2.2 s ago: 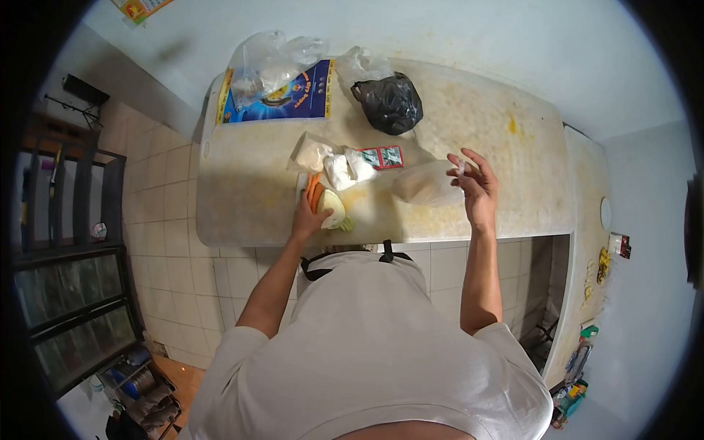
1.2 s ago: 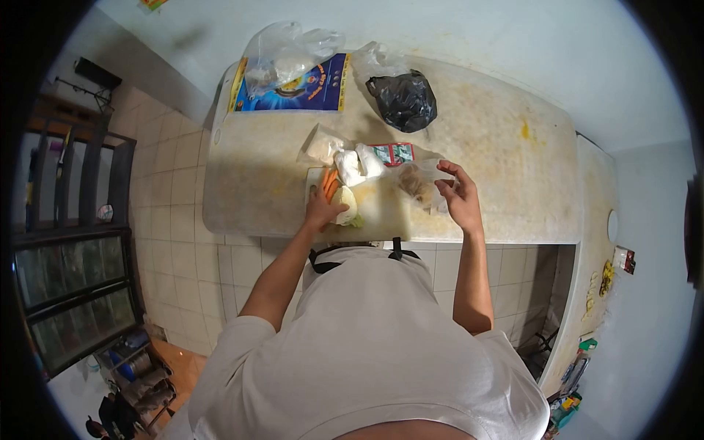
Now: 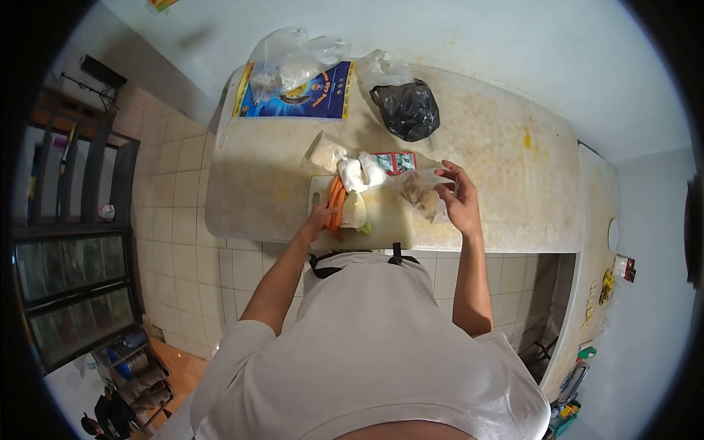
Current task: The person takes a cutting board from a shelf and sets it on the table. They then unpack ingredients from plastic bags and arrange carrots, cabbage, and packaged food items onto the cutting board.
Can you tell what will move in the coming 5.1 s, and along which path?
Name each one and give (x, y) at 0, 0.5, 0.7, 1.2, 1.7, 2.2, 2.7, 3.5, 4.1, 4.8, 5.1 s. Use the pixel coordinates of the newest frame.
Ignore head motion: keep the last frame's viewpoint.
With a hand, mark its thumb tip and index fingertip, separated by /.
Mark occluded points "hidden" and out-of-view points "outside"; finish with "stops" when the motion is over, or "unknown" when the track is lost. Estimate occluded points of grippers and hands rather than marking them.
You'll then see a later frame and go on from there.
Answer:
clear plastic bag of potatoes: (424, 192) (430, 191) (435, 192) (432, 179) (433, 196) (431, 198) (426, 199) (428, 204) (430, 202) (429, 205) (421, 205)
left hand: (336, 207)/(339, 204) (341, 214)/(323, 199) (350, 210)/(336, 189) (426, 204)/(430, 201) (402, 190)/(397, 181) (380, 175)/(387, 178) (390, 195)/(388, 187) (386, 173)/(392, 169) (396, 180)/(400, 178) (391, 209)/(401, 177) (387, 208)/(387, 174)
right hand: (440, 188)/(442, 163) (452, 191)/(458, 167) (470, 192)/(472, 160) (430, 203)/(458, 179) (477, 210)/(470, 210) (485, 204)/(478, 208) (456, 217)/(463, 216) (476, 206)/(477, 215) (490, 204)/(494, 204) (418, 221)/(425, 200) (407, 220)/(418, 191)

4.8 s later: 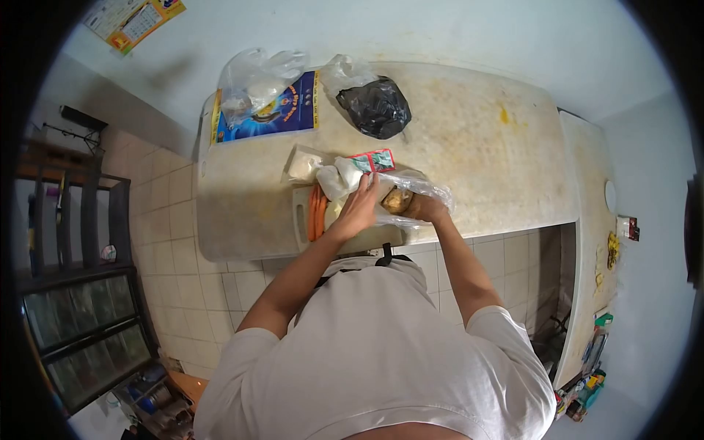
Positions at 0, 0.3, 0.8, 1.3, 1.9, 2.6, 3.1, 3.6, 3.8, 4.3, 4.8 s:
clear plastic bag of potatoes: (409, 198) (401, 200) (401, 202) (403, 202) (392, 197) (391, 198) (392, 200) (394, 202) stops
left hand: (369, 208)/(374, 175) (365, 208)/(360, 175) (369, 204)/(364, 173) (369, 202)/(369, 174) (346, 197)/(350, 177) (352, 181)/(355, 186) (352, 179)/(354, 182) (349, 207)/(349, 201) (341, 196)/(342, 190) (335, 187)/(340, 192) (344, 182)/(346, 187)
right hand: (403, 216)/(407, 194) (391, 216)/(397, 186) (398, 218)/(401, 208) (409, 204)/(413, 202) (387, 202)/(388, 194) (406, 187)/(418, 158) (426, 192)/(432, 184) (431, 216)/(438, 214) (441, 202)/(436, 196) (448, 190)/(440, 203) (434, 196)/(435, 194)

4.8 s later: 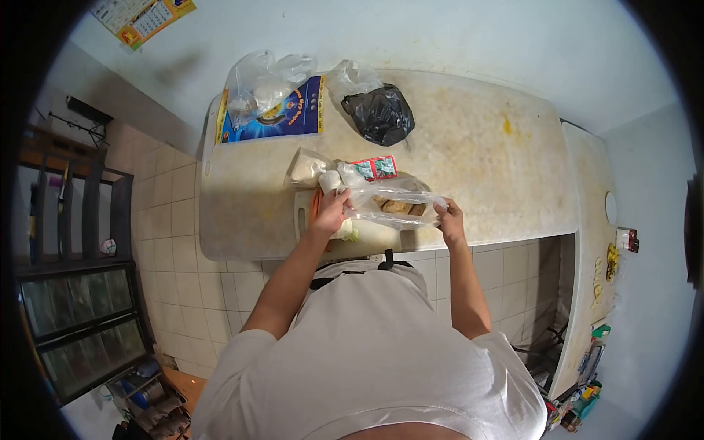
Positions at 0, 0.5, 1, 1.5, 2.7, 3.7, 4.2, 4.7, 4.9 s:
pale green cabbage wedge: (344, 229) (344, 229) (344, 229) (344, 229) (344, 229) (335, 219) (345, 216) stops
bunch of carrots: (316, 203) (316, 203) (316, 203) (316, 203) (316, 205) (314, 212) (320, 213) (319, 218) (316, 219)
single orange carrot: hidden hidden hidden hidden hidden hidden hidden (290, 221) (276, 214)
left hand: (346, 187)/(348, 192) (346, 188)/(350, 196) (364, 199)/(354, 185) (354, 197)/(353, 194) (325, 219)/(308, 214) (322, 236)/(306, 212) (325, 239)/(307, 214) (330, 224)/(322, 205) (323, 216)/(321, 210)
right hand: (435, 204)/(435, 202) (447, 204)/(436, 205) (437, 208)/(442, 201) (451, 212)/(452, 208) (356, 232)/(354, 222) (328, 230)/(351, 211) (347, 223)/(364, 210) (366, 208)/(349, 217) (368, 201)/(344, 207)

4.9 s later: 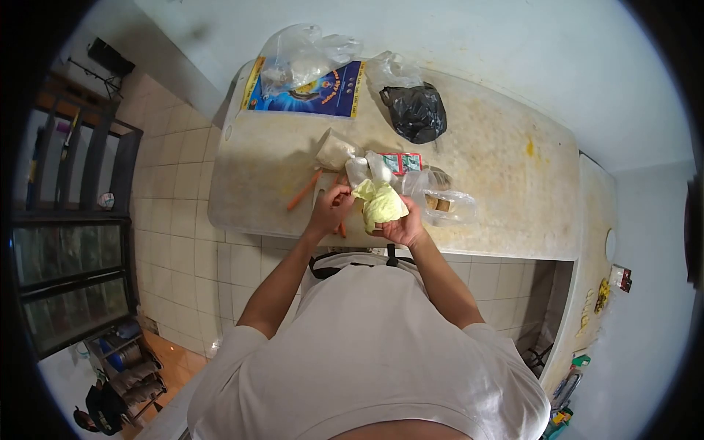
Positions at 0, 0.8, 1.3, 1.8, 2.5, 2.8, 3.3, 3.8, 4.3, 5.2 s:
pale green cabbage wedge: (382, 205) (387, 209) (380, 209) (383, 213) (385, 216) (380, 215) (384, 220) stops
bunch of carrots: (340, 205) (340, 205) (342, 196) (342, 197) (327, 199) (327, 198) (338, 184) (358, 167) (341, 170) (357, 188)
single orange carrot: (303, 191) (306, 184) (336, 189) hidden hidden hidden hidden hidden hidden hidden
left hand: (352, 201)/(350, 195) (302, 204)/(298, 191) (346, 213)/(335, 200) (347, 222)/(330, 195) (332, 212)/(327, 209) (334, 212)/(330, 209) (346, 193)/(347, 191) (370, 184)/(367, 178) (342, 172)/(348, 158) (369, 198)/(367, 194)
right hand: (400, 195)/(374, 197) (404, 207)/(383, 205) (391, 209)/(377, 217) (391, 211)/(376, 220) (380, 212)/(380, 220) (375, 213)/(376, 219) (371, 209)/(383, 200) (394, 159)/(385, 161) (392, 162)/(392, 164) (379, 184)/(372, 180)

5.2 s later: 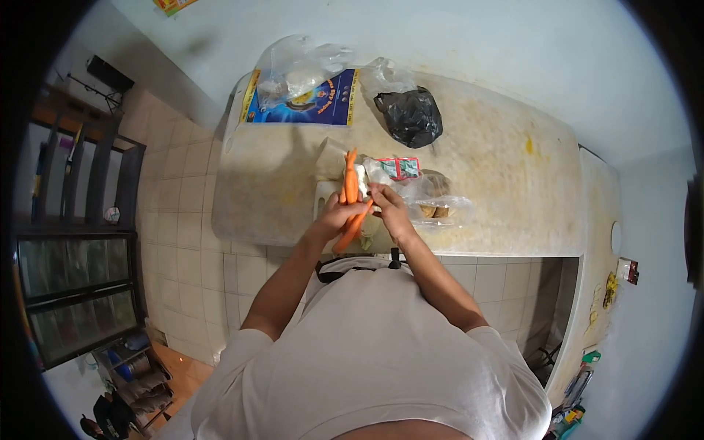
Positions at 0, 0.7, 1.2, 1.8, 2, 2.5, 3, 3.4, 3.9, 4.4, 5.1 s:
bunch of carrots: (352, 195) (357, 205) (357, 203) (352, 205) (346, 201) (350, 196) (358, 198) (367, 201) (371, 206) (376, 210) (382, 226)
left hand: (364, 204)/(363, 200) (363, 223)/(358, 220) (358, 223)/(353, 221) (356, 223)/(351, 217) (352, 219)/(351, 210) (358, 224)/(357, 211) (365, 231)/(366, 213) (371, 237)/(371, 218) (374, 245)/(374, 222) (379, 247)/(382, 223) (378, 254)/(382, 226)
right hand: (374, 190)/(367, 186) (373, 208)/(378, 208) (368, 217)/(369, 212) (368, 204)/(373, 202) (375, 200)/(376, 200) (390, 194)/(390, 182) (393, 200)/(393, 196) (396, 204)/(397, 199) (400, 206)/(401, 202) (400, 205)/(404, 202) (434, 178)/(438, 175)

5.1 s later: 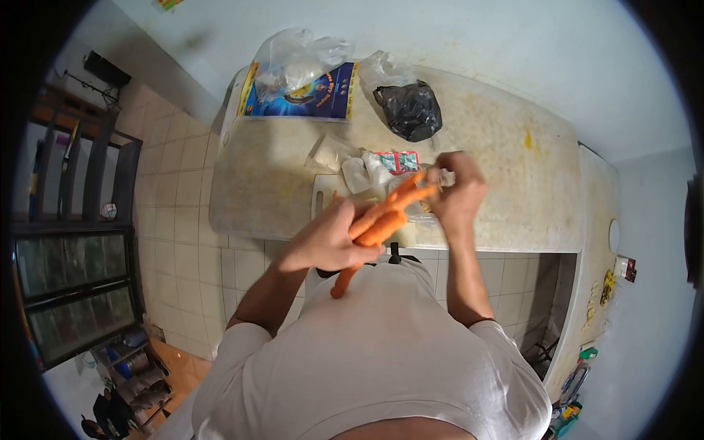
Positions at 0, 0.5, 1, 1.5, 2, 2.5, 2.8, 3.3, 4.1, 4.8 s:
bunch of carrots: (384, 220) (347, 179) (326, 169) (337, 171) (376, 193) (382, 201) (387, 214) (384, 211) (386, 215) (383, 209)
left hand: (380, 248)/(384, 219) (368, 208)/(365, 191) (347, 169)/(347, 165) (366, 191)/(360, 177) (371, 209)/(368, 191) (378, 220)/(375, 205) (378, 236)/(378, 217) (361, 227)/(359, 211) (362, 234)/(362, 212) (365, 231)/(362, 214)
right hand: (437, 172)/(441, 169) (392, 193)/(391, 202) (360, 232)/(360, 232) (376, 230)/(375, 226) (425, 180)/(425, 166) (428, 170)/(431, 173) (486, 142)/(488, 140) (419, 179)/(419, 175) (426, 193)/(427, 189) (410, 181)/(415, 180)

